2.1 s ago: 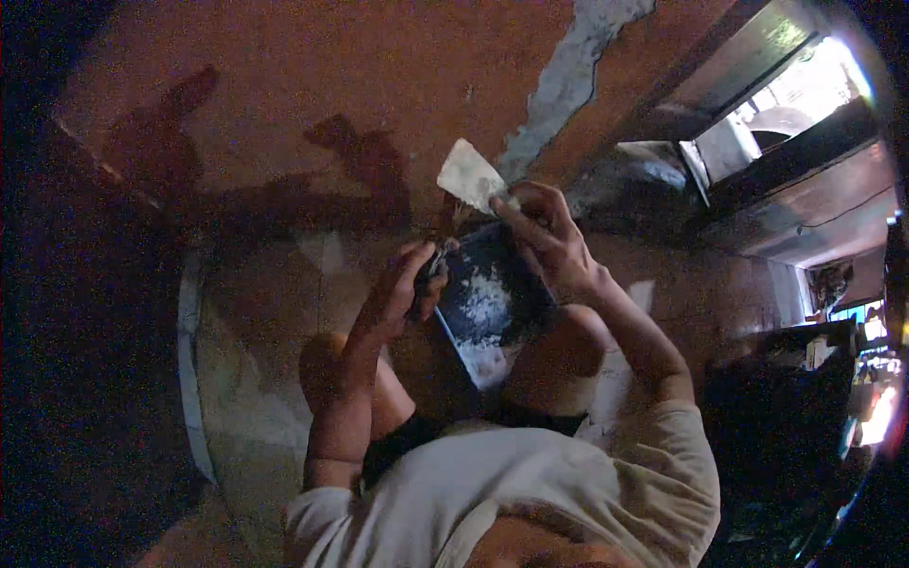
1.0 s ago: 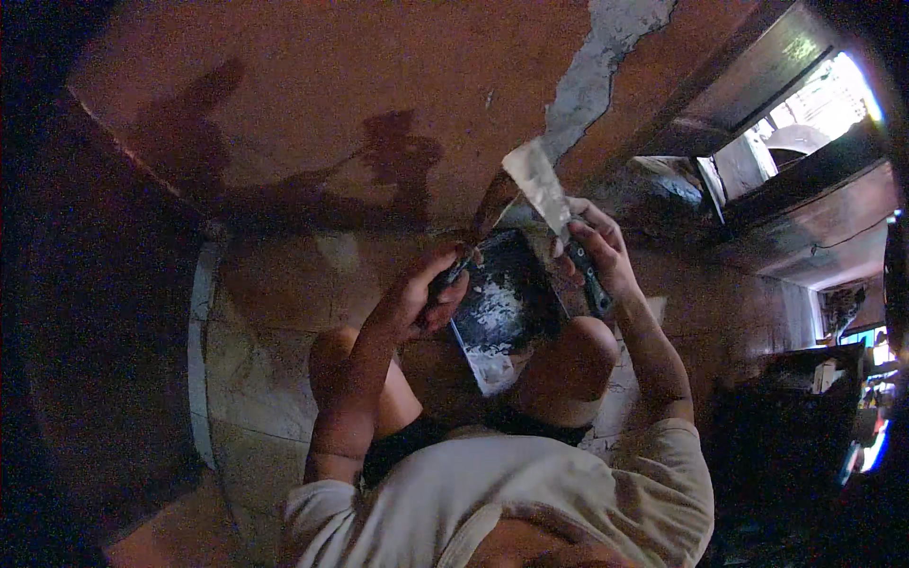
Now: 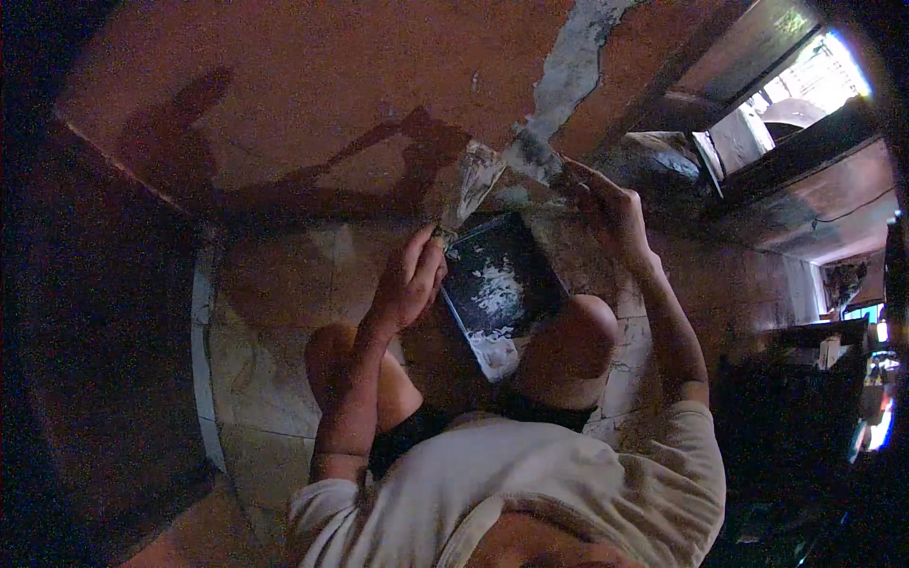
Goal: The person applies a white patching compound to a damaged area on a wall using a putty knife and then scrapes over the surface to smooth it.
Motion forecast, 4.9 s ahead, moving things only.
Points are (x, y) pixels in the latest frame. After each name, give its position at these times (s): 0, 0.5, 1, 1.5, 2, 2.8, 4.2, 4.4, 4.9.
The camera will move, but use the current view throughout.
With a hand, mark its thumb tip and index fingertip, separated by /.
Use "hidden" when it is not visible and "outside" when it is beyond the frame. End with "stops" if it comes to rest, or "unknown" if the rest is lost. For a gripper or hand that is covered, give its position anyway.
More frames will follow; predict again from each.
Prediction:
putty knife with dark green handle: (558, 176) (516, 212) outside hidden outside hidden (545, 163) (536, 169) (521, 172)
putty knife with smeared blade: (450, 224) (442, 221) (454, 224) (457, 224) (456, 229) (460, 236) (442, 207) (435, 209) (447, 226)
left hand: (438, 247)/(438, 225) (430, 231)/(431, 223) (447, 231)/(449, 227) (448, 227)/(453, 229) (449, 235)/(452, 236) (451, 239)/(455, 242) (427, 223)/(437, 215) (424, 224)/(434, 219) (433, 231)/(457, 246)
right hand: (586, 197)/(575, 170) (549, 220)/(536, 199) (719, 29)/outside unknown

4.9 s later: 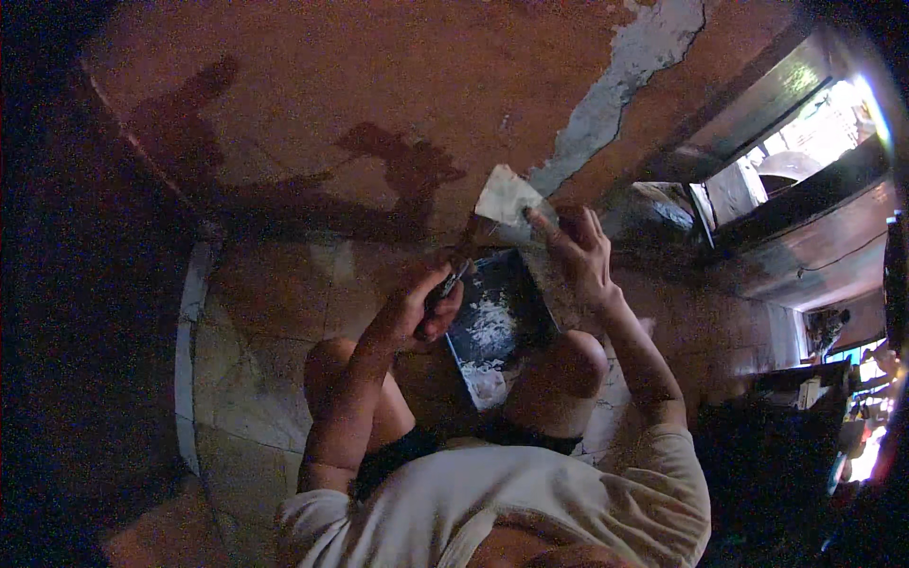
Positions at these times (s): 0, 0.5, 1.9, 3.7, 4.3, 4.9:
putty knife with dark green handle: (531, 217) (572, 207) (537, 211) outside outside outside
putty knife with smeared blade: (459, 263) (454, 246) (447, 248) (459, 266) (465, 266) (465, 271)
left hand: (445, 266)/(465, 282) (441, 260)/(455, 256) (436, 279)/(435, 254) (450, 268)/(452, 266) (454, 272)/(455, 264) (458, 274)/(454, 284)
right hand: (563, 233)/(548, 209) (583, 238)/(581, 205) (574, 249)/(559, 213) (705, 11)/outside (737, 20)/outside unknown

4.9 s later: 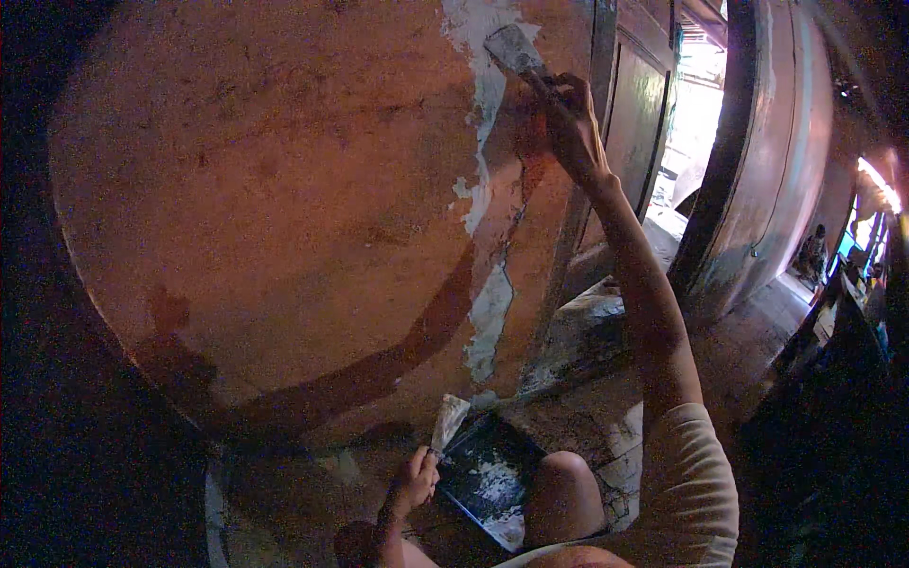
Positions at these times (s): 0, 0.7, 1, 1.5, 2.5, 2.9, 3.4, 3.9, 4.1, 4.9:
putty knife with dark green handle: (532, 82) (534, 72) (505, 92) (518, 66) (473, 100) (471, 123) (490, 105) (502, 55) (505, 44) (518, 47)

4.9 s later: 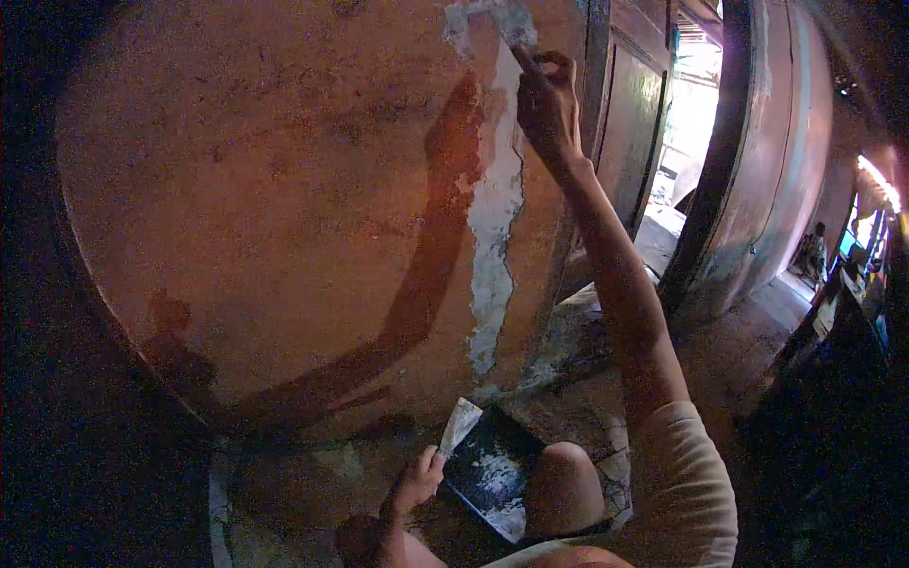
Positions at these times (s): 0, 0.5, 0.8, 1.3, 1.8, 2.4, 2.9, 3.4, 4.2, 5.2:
putty knife with dark green handle: (521, 53) (525, 60) (518, 132) (520, 85) (501, 116) (503, 128) (487, 114) (487, 131) (513, 155) (521, 170)
right hand: (534, 89)/(528, 65) (532, 96)/(519, 61) (518, 165)/(508, 134) (526, 123)/(520, 94) (508, 143)/(494, 109) (507, 160)/(499, 120) (499, 148)/(487, 111) (496, 162)/(487, 125) (510, 193)/(514, 153) (530, 202)/(520, 170)

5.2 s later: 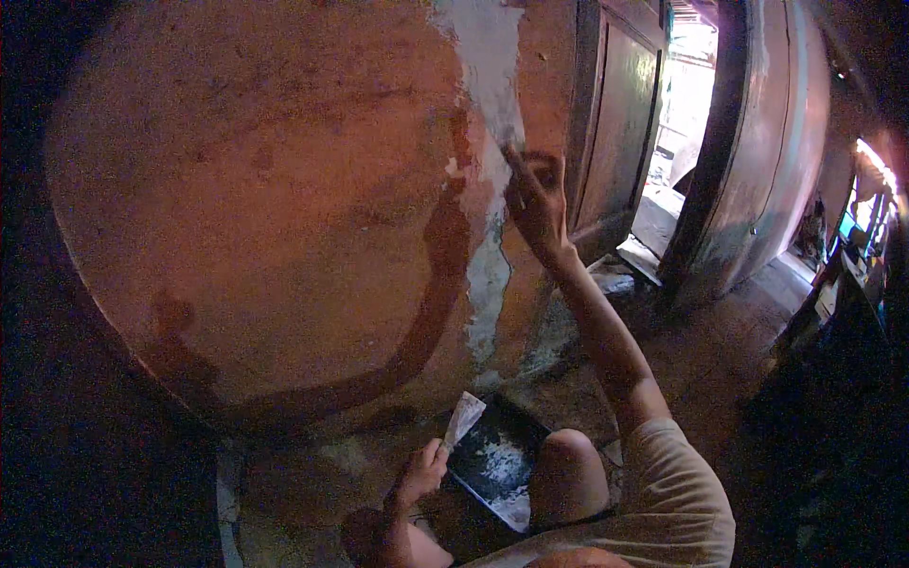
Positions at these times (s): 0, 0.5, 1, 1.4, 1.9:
putty knife with dark green handle: (511, 151) (521, 147) (524, 137) (515, 158) (519, 153)
right hand: (522, 183)/(510, 150) (526, 177)/(515, 145) (537, 163)/(516, 133) (524, 186)/(511, 158) (522, 189)/(517, 151)

